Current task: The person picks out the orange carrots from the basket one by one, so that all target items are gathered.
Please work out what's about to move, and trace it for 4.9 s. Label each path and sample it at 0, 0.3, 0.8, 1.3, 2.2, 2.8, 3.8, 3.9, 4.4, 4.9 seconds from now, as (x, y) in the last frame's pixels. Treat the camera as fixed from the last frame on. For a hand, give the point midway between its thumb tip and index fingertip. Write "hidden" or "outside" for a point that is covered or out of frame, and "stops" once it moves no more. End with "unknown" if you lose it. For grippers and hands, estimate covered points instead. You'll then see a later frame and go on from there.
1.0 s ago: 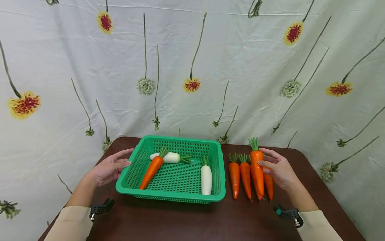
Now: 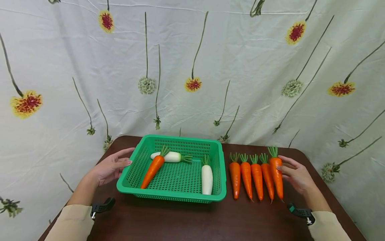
right hand: (269, 161) (270, 162) (269, 165) (269, 167) (270, 167) (270, 166) (260, 157) (256, 156) (234, 157) (211, 160)

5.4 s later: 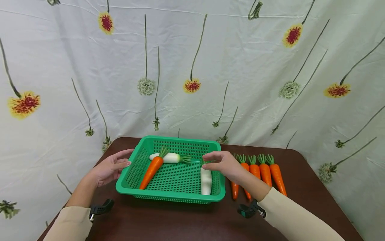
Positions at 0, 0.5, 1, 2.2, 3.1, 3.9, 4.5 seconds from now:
right hand: (195, 162) (184, 158) (170, 155) (153, 156) (147, 159) stops

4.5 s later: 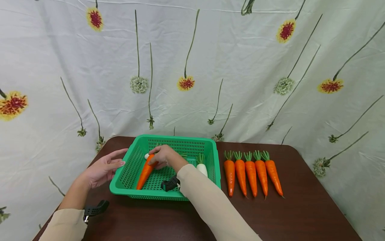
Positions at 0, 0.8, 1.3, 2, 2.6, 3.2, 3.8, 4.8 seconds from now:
orange carrot with green top: (147, 170) (150, 168) (155, 166) (165, 164) (179, 159) (193, 159) (209, 160) (244, 162)
right hand: (141, 159) (144, 154) (147, 152) (156, 148) (170, 143) (183, 144) (199, 144) (235, 146)

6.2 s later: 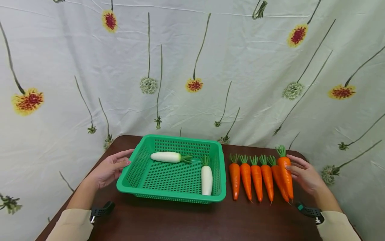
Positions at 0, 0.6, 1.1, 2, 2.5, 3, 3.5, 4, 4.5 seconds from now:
orange carrot with green top: (286, 175) (292, 180) stops
right hand: (277, 160) (281, 166) (280, 169) stops

